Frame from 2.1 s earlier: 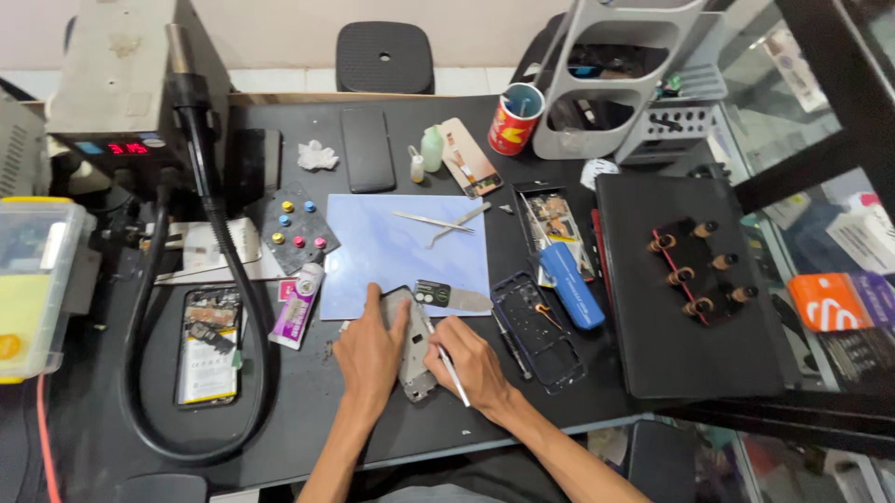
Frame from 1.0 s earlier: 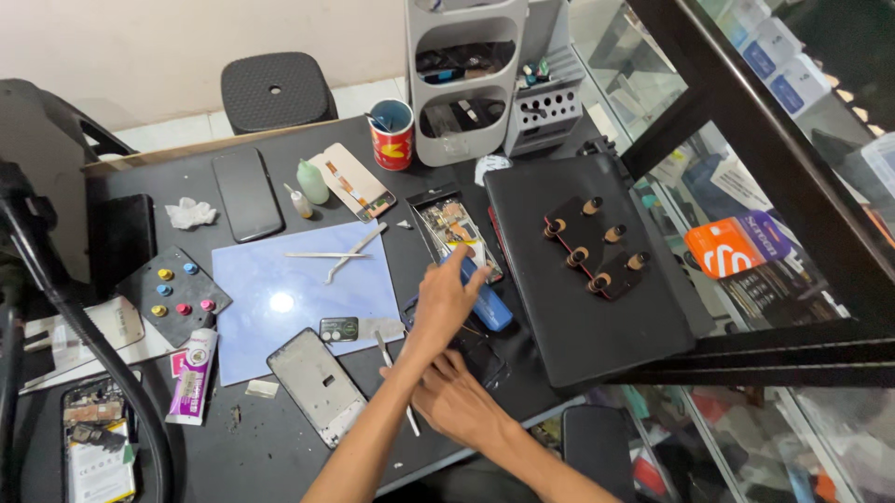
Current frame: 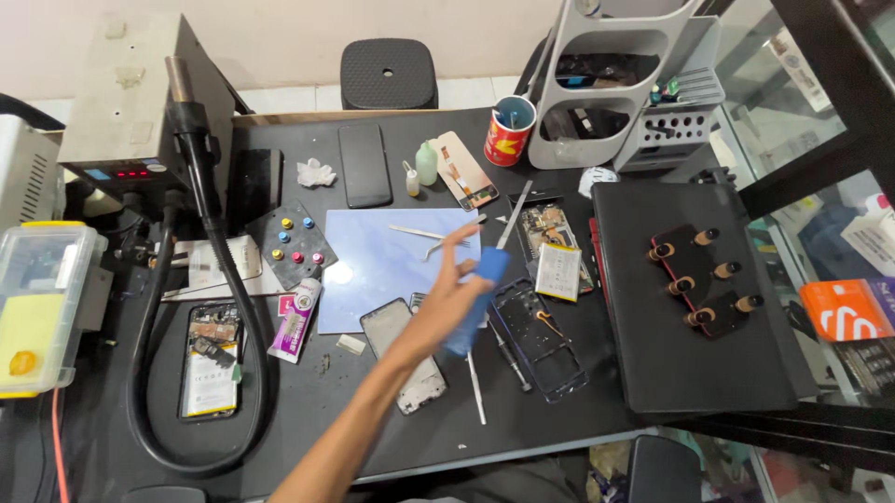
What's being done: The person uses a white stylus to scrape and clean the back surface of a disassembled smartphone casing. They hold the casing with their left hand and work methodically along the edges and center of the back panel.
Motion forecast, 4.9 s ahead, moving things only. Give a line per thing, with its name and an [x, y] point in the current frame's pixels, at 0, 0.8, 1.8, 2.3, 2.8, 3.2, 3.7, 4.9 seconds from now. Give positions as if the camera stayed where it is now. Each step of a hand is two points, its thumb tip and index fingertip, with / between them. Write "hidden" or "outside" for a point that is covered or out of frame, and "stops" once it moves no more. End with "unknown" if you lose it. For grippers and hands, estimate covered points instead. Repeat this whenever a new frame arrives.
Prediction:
blue electric rotary tool: [477, 299] [315, 381] [340, 391] [346, 411] [378, 414] [436, 379] [480, 317] [482, 305]
left hand: [487, 281]/[479, 232] [335, 354]/[344, 319] [360, 362]/[367, 328] [365, 386]/[374, 347] [388, 383]/[394, 352] [444, 349]/[424, 332] [408, 360]/[364, 303] [385, 323]/[368, 302]
right hand: [662, 474]/[660, 458] [634, 444]/[632, 434] [649, 456]/[645, 452] [674, 480]/[669, 480] [785, 474]/[778, 475] [422, 410]/[448, 324] [462, 318]/[476, 273] [459, 353]/[447, 342]

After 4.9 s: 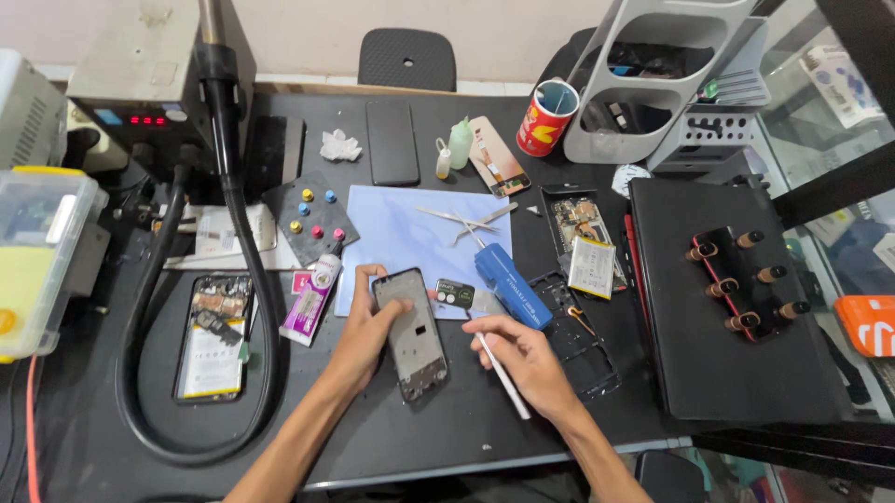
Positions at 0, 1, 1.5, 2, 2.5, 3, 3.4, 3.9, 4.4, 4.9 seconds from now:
gray smartphone casing: [411, 335] [418, 366] stops
white stylus tool: [501, 370] [472, 388] [467, 386] [471, 388] [469, 388] [463, 391] [465, 388] [466, 392] [464, 391] [466, 401]
left hand: [406, 304]/[389, 279] [408, 330]/[416, 298] stops
right hand: [483, 341]/[469, 329] [440, 358]/[450, 351] [437, 357]/[448, 349] [438, 354]/[449, 346] [438, 358]/[448, 351] [435, 358]/[444, 350] [436, 358]/[446, 347] [438, 361]/[445, 352] [438, 360]/[445, 353] [441, 367]/[445, 358]

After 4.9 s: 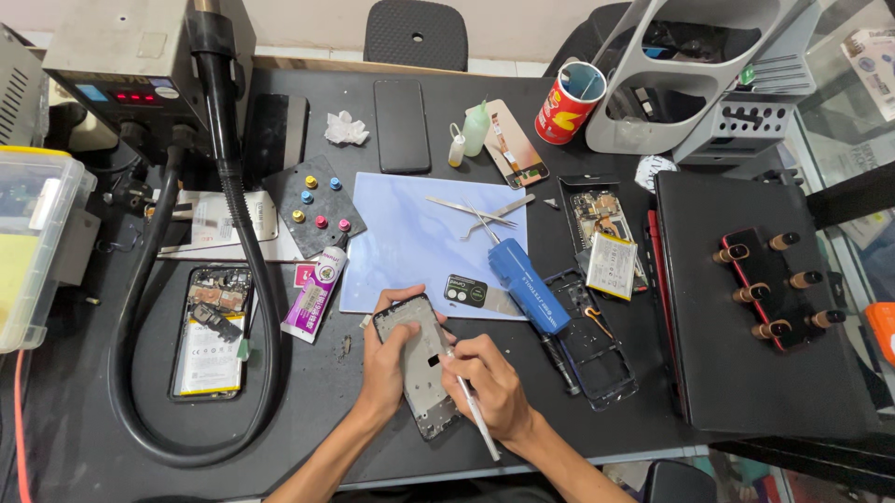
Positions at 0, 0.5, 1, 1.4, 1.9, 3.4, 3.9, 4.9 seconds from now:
white stylus tool: [473, 404] [468, 400] [472, 402] [472, 394] [472, 388] [471, 388] [472, 385] [475, 393]
right hand: [446, 366]/[451, 357] [442, 368]/[440, 354] [446, 368]/[454, 357] [443, 361]/[451, 349] [444, 353]/[454, 344] [443, 351]/[455, 348] [443, 348]/[454, 343] [447, 354]/[459, 351]

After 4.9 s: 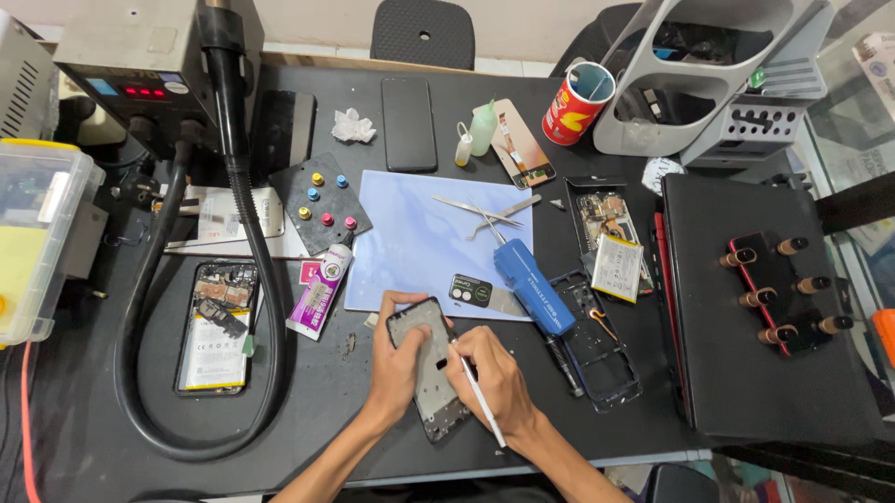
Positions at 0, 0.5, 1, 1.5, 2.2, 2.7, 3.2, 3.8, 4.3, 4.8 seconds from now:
white stylus tool: [478, 393] [477, 390] [478, 382] [478, 384] [480, 387] [480, 387] [477, 386] [478, 385] [476, 383] [496, 371]
right hand: [451, 354]/[463, 351] [450, 351]/[462, 350] [451, 347]/[462, 342] [451, 348]/[463, 343] [452, 350]/[462, 346] [451, 352]/[463, 346] [450, 350]/[462, 347] [449, 348]/[461, 345] [450, 346]/[461, 341] [468, 334]/[477, 328]

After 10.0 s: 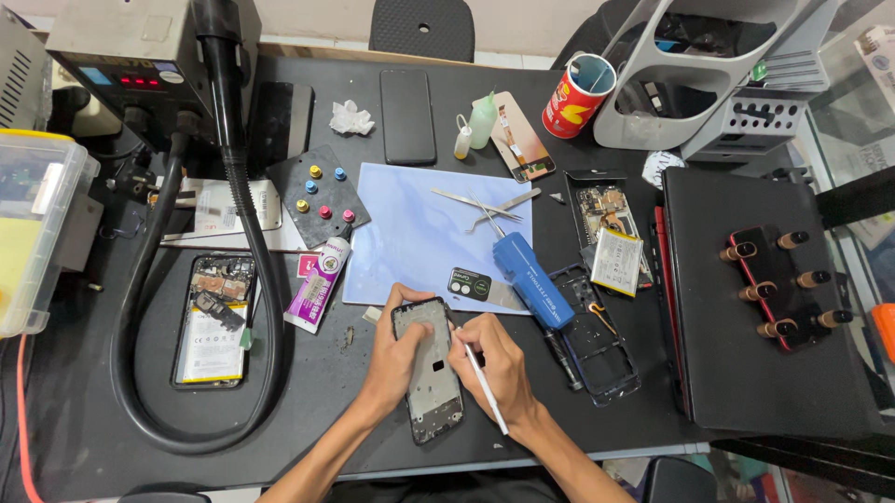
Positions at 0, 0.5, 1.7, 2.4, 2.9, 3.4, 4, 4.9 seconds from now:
gray smartphone casing: [428, 369] [422, 371] [430, 370] [415, 371] [426, 372] [428, 371] [419, 371] [437, 388]
white stylus tool: [482, 380] [481, 379] [481, 382] [484, 379] [485, 382] [486, 381] [499, 379] [498, 351]
left hand: [425, 328]/[429, 304] [424, 325]/[430, 306] [428, 325]/[431, 305] [421, 326]/[431, 305] [427, 329]/[433, 306] [428, 328]/[432, 308] [422, 326]/[437, 303] [450, 313]/[453, 316]
right hand: [455, 344]/[464, 336] [453, 343]/[461, 334] [454, 345]/[463, 335] [455, 346]/[463, 335] [458, 345]/[466, 336] [455, 344]/[464, 336] [467, 333]/[475, 329] [465, 323]/[472, 312]

